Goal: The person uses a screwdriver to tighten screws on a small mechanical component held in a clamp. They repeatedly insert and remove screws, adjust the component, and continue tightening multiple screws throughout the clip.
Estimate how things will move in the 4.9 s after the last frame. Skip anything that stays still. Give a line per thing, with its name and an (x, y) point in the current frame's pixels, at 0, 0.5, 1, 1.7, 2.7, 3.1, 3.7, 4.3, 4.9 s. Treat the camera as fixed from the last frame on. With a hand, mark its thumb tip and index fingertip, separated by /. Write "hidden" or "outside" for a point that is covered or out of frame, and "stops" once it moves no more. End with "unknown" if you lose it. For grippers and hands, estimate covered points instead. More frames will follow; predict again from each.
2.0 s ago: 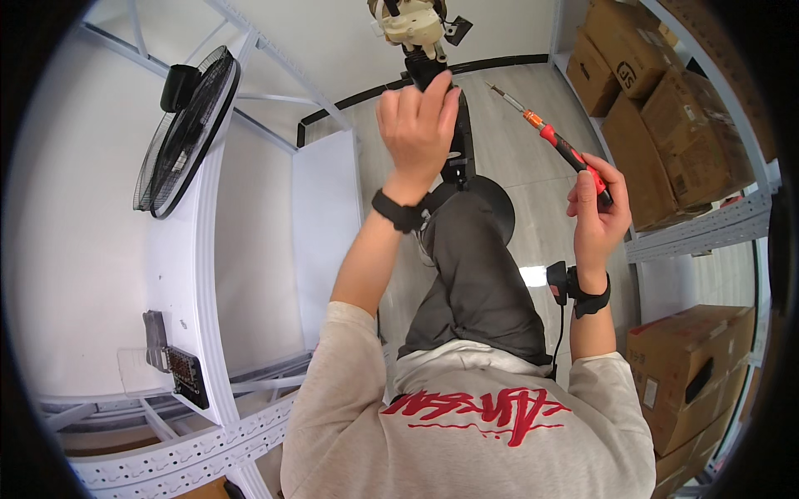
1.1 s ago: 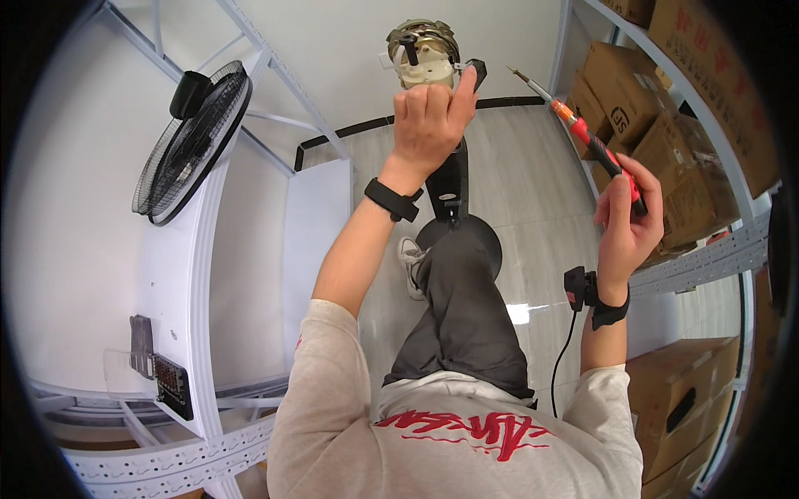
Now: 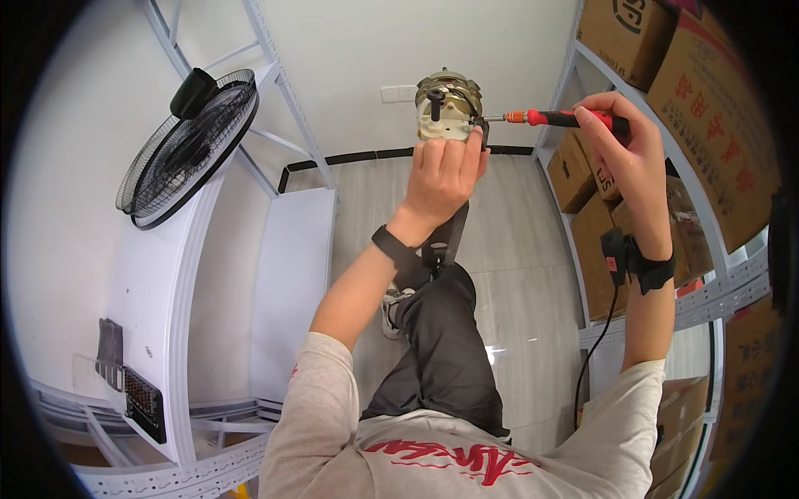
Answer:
red and black screwdriver: (556, 119) (540, 103) (537, 96) (490, 53) (486, 51) (483, 50) (479, 51) (479, 54) (483, 58)
right hand: (581, 112)/(579, 115) (564, 85)/(570, 93) (557, 73)/(562, 78) (483, 20)/outside (491, 9)/outside (486, 11)/outside (480, 21)/outside (476, 16)/outside (479, 24)/outside

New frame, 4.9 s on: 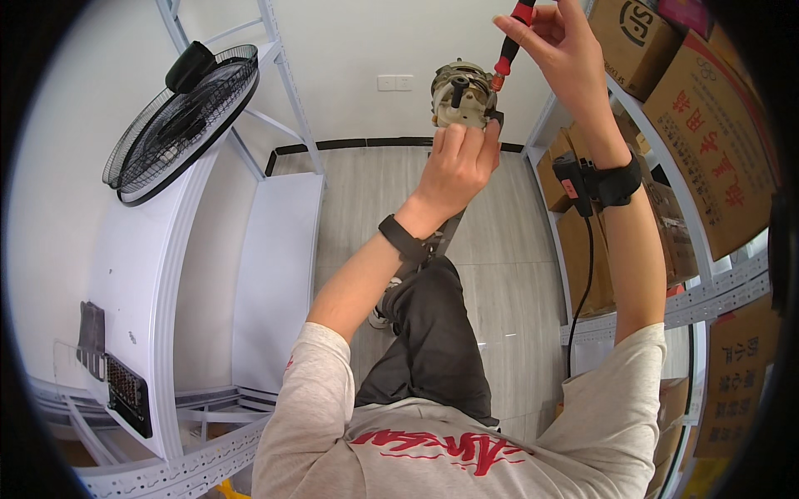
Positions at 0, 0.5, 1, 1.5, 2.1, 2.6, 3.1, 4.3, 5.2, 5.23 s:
red and black screwdriver: (508, 51) (510, 49) (505, 49) (504, 50) (502, 51) (500, 53) (507, 43) (496, 48) (481, 50) (483, 52)
fan motor with cream gearbox: (465, 96) (466, 96) (463, 95) (460, 95) (477, 111) stops
right hand: (510, 19)/outside (506, 19)/outside (504, 18)/outside (499, 20)/outside (495, 24)/outside (498, 26)/outside (507, 10)/outside (502, 10)/outside outside outside

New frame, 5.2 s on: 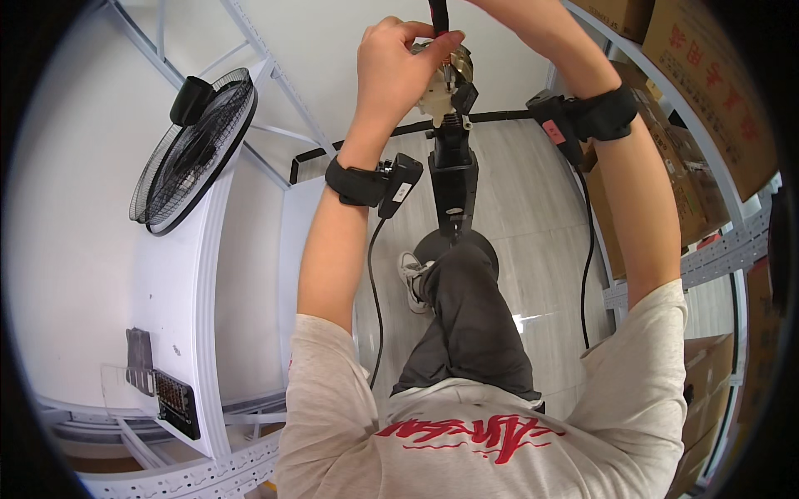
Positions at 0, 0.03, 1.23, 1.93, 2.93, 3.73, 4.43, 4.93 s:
red and black screwdriver: (439, 21) (442, 22) (437, 26) (439, 25) (526, 45) (495, 212) stops
fan motor with cream gearbox: (446, 80) (446, 80) (446, 80) (435, 79) (454, 76) (459, 104) stops
left hand: (464, 43)/(440, 38) (464, 43)/(442, 40) (449, 38)/(426, 35) (402, 80)/(406, 51) (441, 90)/(423, 66) (416, 219)/(420, 209) (390, 216)/(393, 211) (423, 209)/(427, 209)
right hand: outside outside outside outside (530, 2)/outside (519, 203)/(528, 201) (512, 209)/(521, 208) (521, 211)/(532, 210)

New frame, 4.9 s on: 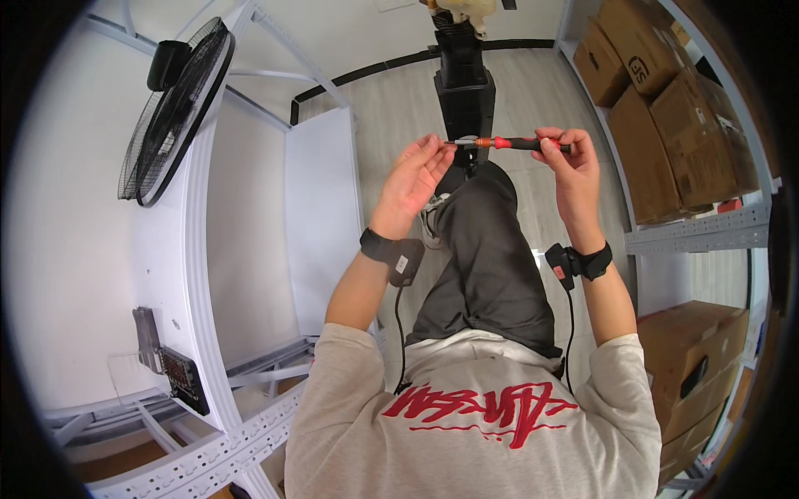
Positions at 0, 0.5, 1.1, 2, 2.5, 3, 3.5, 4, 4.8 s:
red and black screwdriver: (511, 143) (513, 145) (503, 156) (505, 110) (513, 108) (524, 110) (530, 105) (529, 107) (536, 106)
fan motor with cream gearbox: (466, 9) (466, 9) (466, 9) outside outside outside outside outside outside
left hand: (429, 138)/(434, 139) (440, 140)/(442, 138) (473, 105)/(465, 89) (467, 38)/(460, 30) (475, 27)/(469, 25) (478, 27)/(477, 23) (487, 26)/(487, 25) (468, 30)/(469, 26) (429, 4)/outside
right hand: (547, 142)/(559, 142) (545, 148)/(560, 147) (510, 183)/(516, 172) (509, 140)/(513, 138) (515, 138)/(516, 135) (526, 139)/(528, 138) stops

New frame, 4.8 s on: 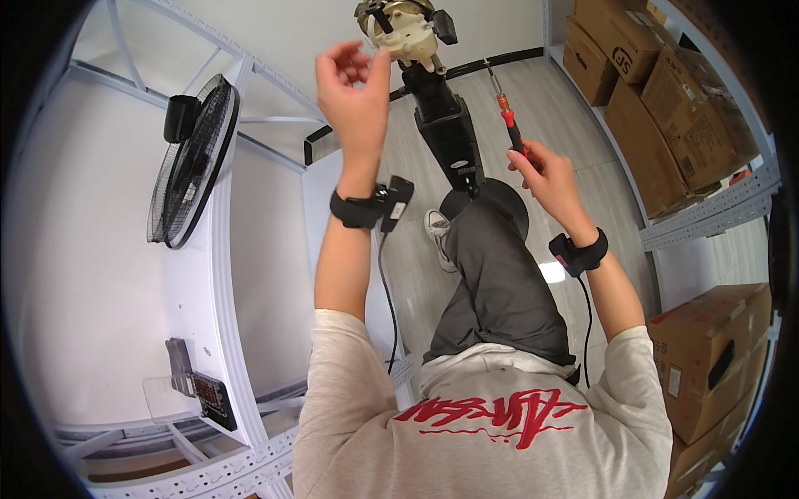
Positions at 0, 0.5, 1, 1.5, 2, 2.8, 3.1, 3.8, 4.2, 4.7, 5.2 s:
red and black screwdriver: (511, 124) (507, 125) (513, 125) (509, 127) (512, 126) (507, 127) (496, 130) (509, 123) stops
fan motor with cream gearbox: (401, 27) (409, 32) (423, 28) (407, 27) (407, 27) (397, 30) (399, 32) (412, 20) stops
left hand: (386, 53)/(361, 40) (377, 11)/outside (398, 4)/outside (422, 59)/(394, 51) (440, 61)/(448, 56) (422, 72)/(429, 64) (425, 70)/(433, 61) (454, 52)/(455, 48) (454, 51)/(454, 47) (449, 54)/(450, 50) (447, 56)/(446, 52)

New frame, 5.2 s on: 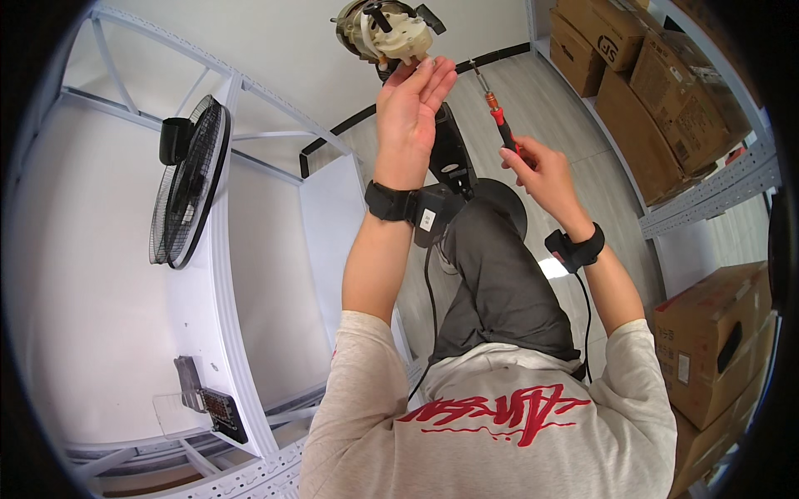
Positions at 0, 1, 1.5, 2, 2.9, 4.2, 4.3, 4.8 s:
red and black screwdriver: (499, 121) (506, 116) (508, 117) (505, 122) (472, 120) (457, 113) stops
left hand: (425, 62)/(424, 58) (436, 47)/(438, 45) (432, 53)/(433, 49) (426, 59)/(428, 54) (420, 62)/(425, 58) stops
right hand: (504, 153)/(505, 146) (508, 148)/(511, 146) (511, 149)/(514, 149) (508, 151)/(512, 150) (481, 150)/(489, 150) (459, 140)/(462, 132) (459, 139)/(461, 132) (457, 134)/(462, 126)

